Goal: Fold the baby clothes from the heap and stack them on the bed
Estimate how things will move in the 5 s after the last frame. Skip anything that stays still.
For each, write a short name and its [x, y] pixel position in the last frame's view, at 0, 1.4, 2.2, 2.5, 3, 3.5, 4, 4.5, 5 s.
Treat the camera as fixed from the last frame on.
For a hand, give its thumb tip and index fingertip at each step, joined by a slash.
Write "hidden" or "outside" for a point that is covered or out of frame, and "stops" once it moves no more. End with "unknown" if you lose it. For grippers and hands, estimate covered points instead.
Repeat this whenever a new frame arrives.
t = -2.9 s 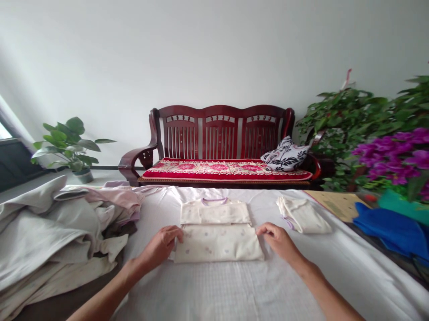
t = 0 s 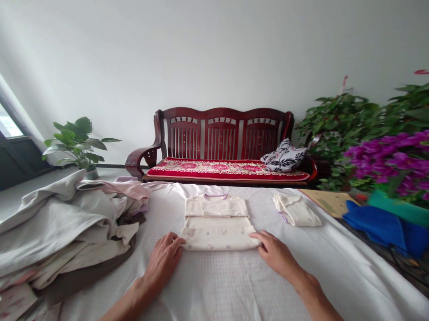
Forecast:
cream patterned baby shirt with purple collar: [218, 224] [216, 223] [217, 222] [217, 223] [217, 222] [217, 209] stops
left hand: [179, 247]/[185, 244] [185, 225]/[187, 223] [186, 251]/[196, 234] [179, 250]/[185, 248] [180, 244]/[186, 246] [184, 205]/[186, 208] [192, 195]/[190, 194] [204, 201]/[207, 196] [200, 207]/[201, 199]
right hand: [263, 247]/[248, 235] [255, 242]/[247, 225] [256, 236]/[249, 227] [261, 246]/[251, 236] [258, 239]/[250, 236] [251, 202]/[247, 201] [241, 196]/[241, 196] [231, 198]/[229, 191] [231, 209]/[231, 200]

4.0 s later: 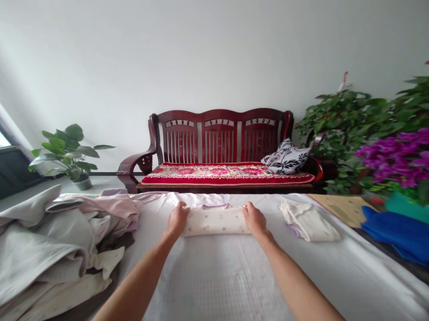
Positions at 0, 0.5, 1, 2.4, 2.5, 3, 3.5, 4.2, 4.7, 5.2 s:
cream patterned baby shirt with purple collar: [216, 220] [218, 219] [216, 221] [234, 216] [235, 218] [232, 217] [241, 215] [318, 203] [306, 214] [305, 217]
left hand: [188, 207]/[186, 206] [202, 215]/[206, 208] [197, 221]/[198, 212] [232, 198]/[233, 206] [233, 199]/[234, 207] [223, 210]/[217, 205] [234, 221]/[234, 210] [212, 260]/[216, 242] [209, 271]/[218, 266] [208, 270]/[218, 266]
right hand: [244, 207]/[243, 206] [233, 210]/[230, 201] [233, 222]/[232, 211] [231, 215]/[234, 205] [235, 213]/[240, 204] [245, 221]/[248, 204] unknown

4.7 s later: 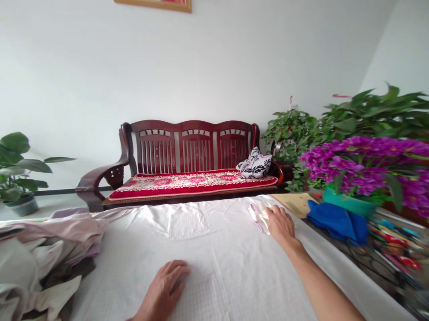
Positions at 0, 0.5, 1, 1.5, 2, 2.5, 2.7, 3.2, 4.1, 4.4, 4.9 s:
cream patterned baby shirt with purple collar: [265, 212] [265, 215] [273, 217] stops
light grey long-sleeved baby shirt: [15, 272] [15, 272] [15, 272] [15, 272] outside [125, 249] [165, 262] [166, 262] [168, 259] [164, 262] [148, 286]
left hand: [182, 282]/[191, 276] [181, 281]/[191, 276] [169, 311]/[183, 290] outside/[9, 253] outside [151, 282]/[163, 261] [153, 270]/[161, 256] [150, 274]/[157, 257] [150, 273]/[157, 257] [151, 267]/[161, 257] [161, 275]/[172, 255]
right hand: [272, 216]/[266, 211] [266, 217]/[266, 209] [242, 228]/[239, 222] [222, 252]/[220, 245] [223, 254]/[218, 246] [226, 250]/[221, 242] [227, 250]/[220, 243] [226, 252]/[216, 246] [226, 254]/[219, 248] [214, 264]/[207, 258] [206, 255]/[202, 245]

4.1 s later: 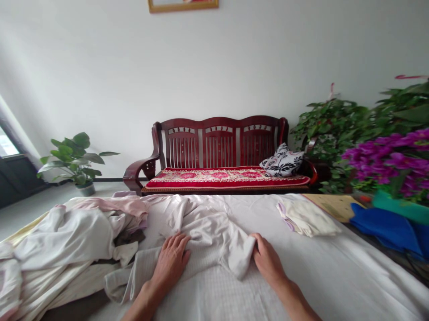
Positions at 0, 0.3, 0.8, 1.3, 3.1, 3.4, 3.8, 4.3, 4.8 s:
light grey long-sleeved baby shirt: [202, 239] [202, 239] [195, 253] [180, 242] [223, 235] [222, 240] [221, 246] [219, 246] [216, 242]
left hand: [187, 249]/[191, 237] [190, 243]/[196, 237] [200, 250]/[208, 236] [172, 223]/[189, 210] [184, 247]/[183, 229] [176, 255]/[177, 242] [204, 259]/[209, 239] [181, 233]/[183, 232] [178, 206]/[179, 204]
right hand: [254, 244]/[247, 238] [244, 250]/[238, 244] [237, 240]/[233, 232] [221, 227]/[222, 228] [260, 250]/[249, 232] [273, 265]/[259, 246] [236, 253]/[232, 233] [246, 247]/[244, 233] [247, 248]/[243, 235]

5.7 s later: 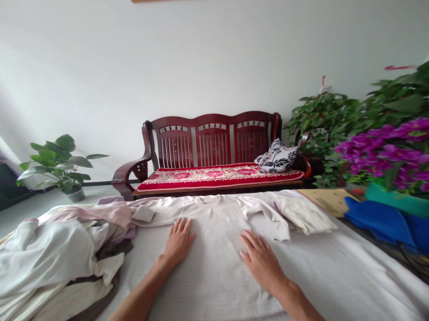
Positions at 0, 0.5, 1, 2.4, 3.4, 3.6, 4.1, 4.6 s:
light grey long-sleeved baby shirt: [213, 250] [213, 250] [213, 250] [210, 238] [220, 245] stops
left hand: [192, 230]/[191, 218] [192, 234]/[189, 221] [191, 233]/[190, 222] [193, 207]/[193, 200] [207, 230]/[204, 218] stops
right hand: [243, 251]/[239, 236] [244, 242]/[238, 232] [231, 232]/[229, 220] [232, 231]/[229, 220] [292, 218]/[287, 216] [290, 198]/[288, 198] [293, 185]/[293, 185] [250, 205]/[247, 196]

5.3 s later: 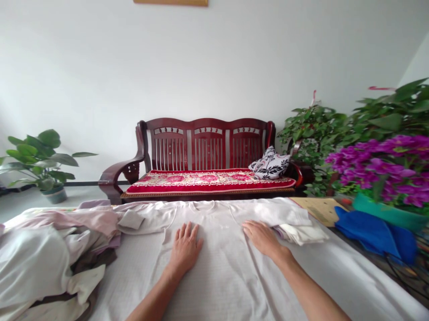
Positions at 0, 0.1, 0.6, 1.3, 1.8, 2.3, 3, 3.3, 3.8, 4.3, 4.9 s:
light grey long-sleeved baby shirt: [213, 253] [213, 253] [213, 253] [213, 253] [213, 253] [198, 254] stops
left hand: [199, 239]/[198, 226] [199, 239]/[198, 226] [199, 239]/[198, 226] [199, 239]/[198, 225] [192, 234]/[194, 228] [131, 221]/[137, 220] [192, 216]/[194, 206] [165, 229]/[166, 214] [166, 232]/[159, 216] [165, 233]/[170, 222] [181, 218]/[180, 206]
right hand: [246, 228]/[242, 227] [245, 220]/[242, 223] [235, 211]/[238, 204] [229, 215]/[232, 207] [218, 228]/[221, 217] [219, 227]/[222, 217] [220, 227]/[221, 219] [219, 223]/[218, 222] [209, 211]/[209, 211] [223, 209]/[223, 201] [225, 214]/[225, 202]

